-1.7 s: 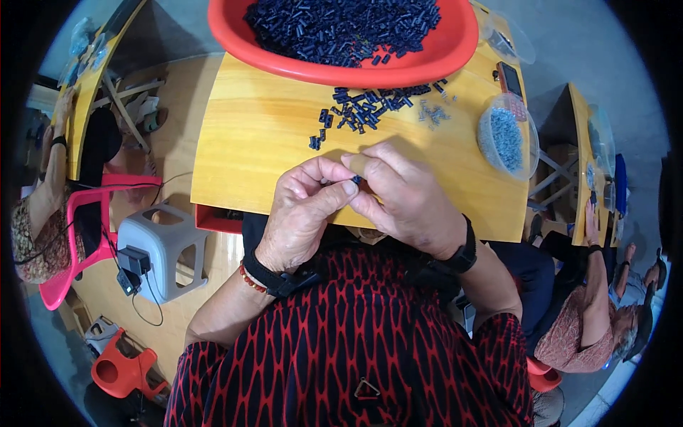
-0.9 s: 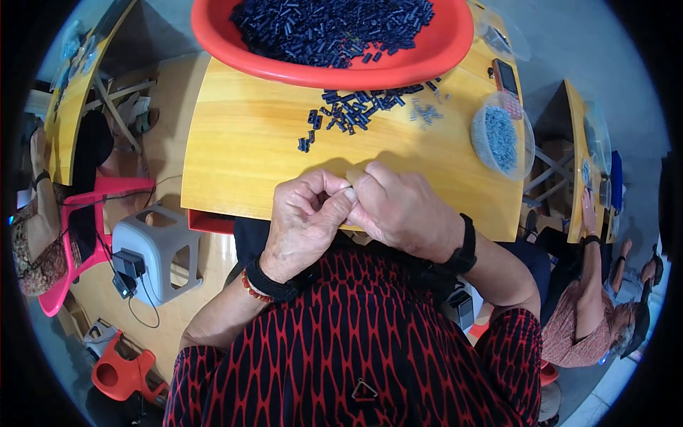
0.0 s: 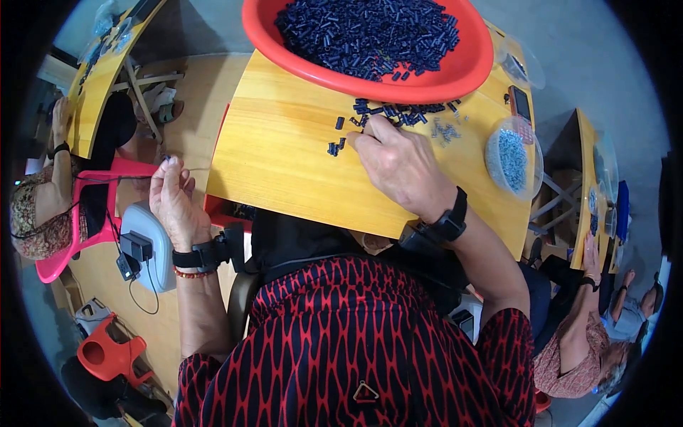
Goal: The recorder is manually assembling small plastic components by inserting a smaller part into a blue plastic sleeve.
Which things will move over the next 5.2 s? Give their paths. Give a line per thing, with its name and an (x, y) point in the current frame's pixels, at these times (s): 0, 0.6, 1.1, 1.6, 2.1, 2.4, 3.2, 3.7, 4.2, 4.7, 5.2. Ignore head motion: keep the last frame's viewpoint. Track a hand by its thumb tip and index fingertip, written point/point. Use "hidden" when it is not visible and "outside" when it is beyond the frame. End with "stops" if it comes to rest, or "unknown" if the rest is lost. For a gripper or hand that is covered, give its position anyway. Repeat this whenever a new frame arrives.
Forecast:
dark blue plastic sleeve: hidden hidden (377, 171) (367, 178) (362, 178) (362, 178) (366, 175) (371, 185) (361, 173) (331, 155) (303, 139)
left hand: (171, 161)/(171, 161) (182, 169)/(178, 161) (366, 191)/(364, 175) (367, 183)/(362, 176) (362, 185)/(360, 172) (363, 183)/(360, 173) (363, 178)/(360, 175) (367, 185)/(362, 185) (354, 170)/(354, 169) (357, 179)/(353, 181) (298, 142)/(302, 130)
right hand: (371, 152)/(363, 145) (377, 149)/(375, 148) (385, 176)/(385, 170) (423, 173)/(423, 163) (442, 153)/(449, 151) (420, 174)/(422, 171) (386, 172)/(382, 160) (387, 183)/(386, 164) (377, 177)/(376, 171) (374, 189)/(371, 187) (361, 150)/(350, 141)

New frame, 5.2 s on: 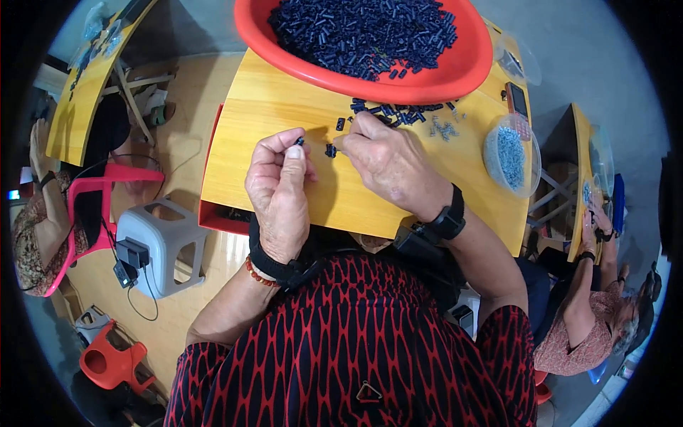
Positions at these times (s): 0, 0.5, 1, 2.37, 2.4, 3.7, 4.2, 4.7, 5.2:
dark blue plastic sleeve: (299, 142) (342, 161) (359, 173) (359, 184) (359, 183) (365, 174) (367, 177) stops
left hand: (294, 146)/(298, 132) (338, 164)/(341, 151) (357, 178)/(355, 168) (362, 188)/(357, 182) (363, 187)/(357, 182) (356, 177)/(361, 177) (364, 181)/(365, 178) stops
right hand: (358, 151)/(347, 142) (380, 173)/(374, 162) (383, 166)/(376, 156) (374, 178)/(372, 184) (373, 178)/(372, 183) (370, 198)/(370, 160) (381, 172)/(382, 169) (379, 177)/(377, 171) (365, 202)/(372, 176)

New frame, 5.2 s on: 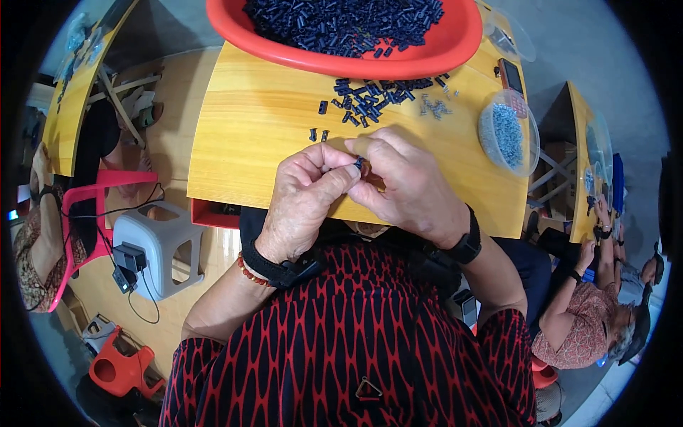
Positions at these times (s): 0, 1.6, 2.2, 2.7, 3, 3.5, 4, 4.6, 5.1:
dark blue plastic sleeve: (359, 163) (156, 128) hidden hidden hidden hidden hidden hidden hidden
dark blue plastic sleeve: (322, 107) hidden (345, 137) (357, 173) (353, 165) (346, 153) (351, 156) (352, 161) (353, 164)
left hand: (350, 168)/(355, 166) (160, 135)/(162, 131) (177, 175)/(177, 173) (350, 176)/(347, 162) (353, 159)/(351, 151) (346, 158)/(347, 146) (350, 163)/(347, 151) (353, 170)/(345, 159) (353, 172)/(350, 161)
right hand: (354, 188)/(360, 160) (349, 113)/(331, 102) (351, 146)/(352, 136) (366, 179)/(370, 171) (424, 156)/(422, 139) (441, 134)/(442, 127) (410, 157)/(408, 150) (363, 156)/(360, 151) (362, 156)/(358, 154)

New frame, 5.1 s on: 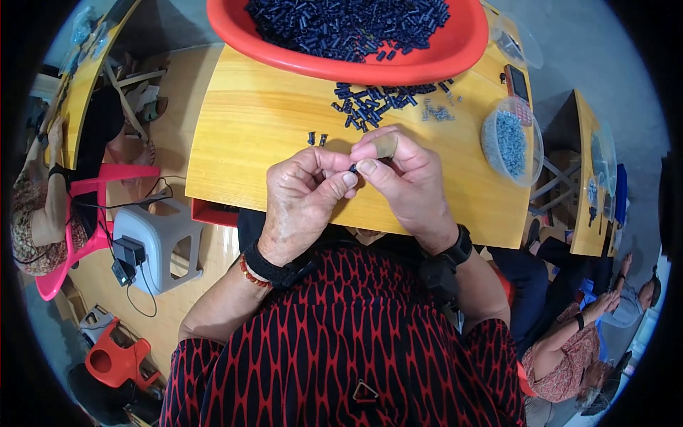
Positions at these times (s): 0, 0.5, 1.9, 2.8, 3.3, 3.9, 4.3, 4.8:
dark blue plastic sleeve: (353, 169) (350, 164) (262, 129) (353, 165) (354, 168) (355, 169) (353, 172) (352, 162)
thin dark blue plastic insert: (322, 140) (322, 140) (325, 141) (360, 156) (361, 161) (360, 164) (358, 161) (355, 157)
left hand: (354, 176)/(351, 164) (353, 172)/(352, 163) (265, 135)/(258, 124) (354, 170)/(351, 159) (352, 171)/(346, 167) (352, 173)/(348, 167) (352, 175)/(349, 171) (345, 167)/(345, 161)
right hand: (363, 161)/(359, 158) (356, 163)/(354, 159) (337, 147)/(331, 135) (376, 153)/(367, 148) (375, 155)/(366, 150) (376, 161)/(366, 155) (373, 165)/(360, 164) (370, 171)/(366, 140)

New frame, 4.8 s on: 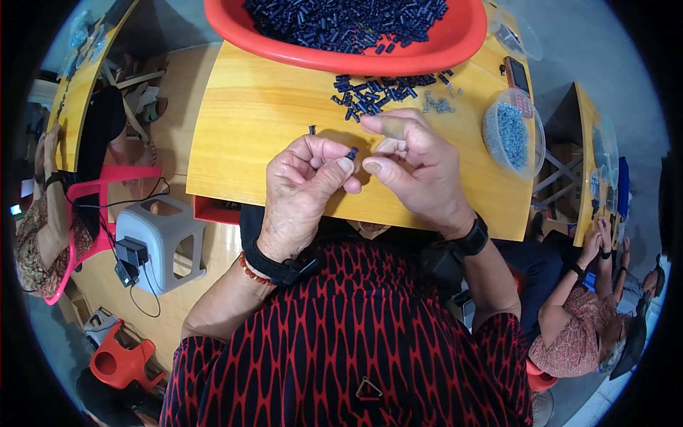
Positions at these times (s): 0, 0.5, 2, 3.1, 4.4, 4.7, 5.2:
dark blue plastic sleeve: hidden hidden hidden (378, 113) (358, 162) (344, 149) (348, 147)
left hand: (345, 161)/(344, 155) (348, 163)/(352, 161) (145, 128)/(144, 130) (144, 136)/(131, 133) (355, 161)/(358, 153) (340, 150)/(343, 142) (346, 153)/(345, 141)
right hand: (369, 164)/(365, 133) (358, 176)/(359, 150) (380, 128)/(368, 113) (388, 125)/(387, 112) (447, 135)/(446, 122) (436, 126)/(433, 114) (430, 141)/(433, 140)

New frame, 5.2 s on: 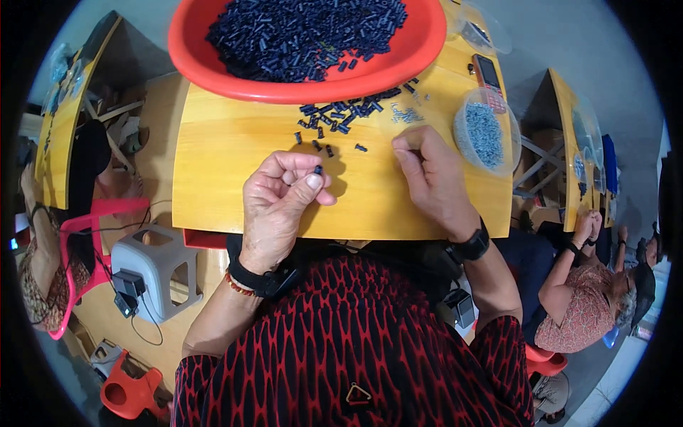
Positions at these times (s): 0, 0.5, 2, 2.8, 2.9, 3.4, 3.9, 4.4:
dark blue plastic sleeve: (318, 170) (327, 175) (333, 184) (324, 173) stops
thin dark blue plastic insert: (361, 147) (361, 147) (361, 147) (342, 164) (339, 165) (337, 166) (334, 168) hidden
left hand: (316, 176)/(314, 164) (322, 180)/(321, 171) (329, 186)/(325, 184) (324, 178)/(325, 171) (324, 178)/(325, 171) (329, 179)/(331, 171) stops
right hand: (400, 153)/(403, 152) (348, 174)/(337, 166) (358, 195)/(351, 188) (356, 166)/(348, 158) (353, 167)/(344, 158) (349, 165)/(339, 157) (344, 164)/(339, 160) (340, 167)/(343, 165)

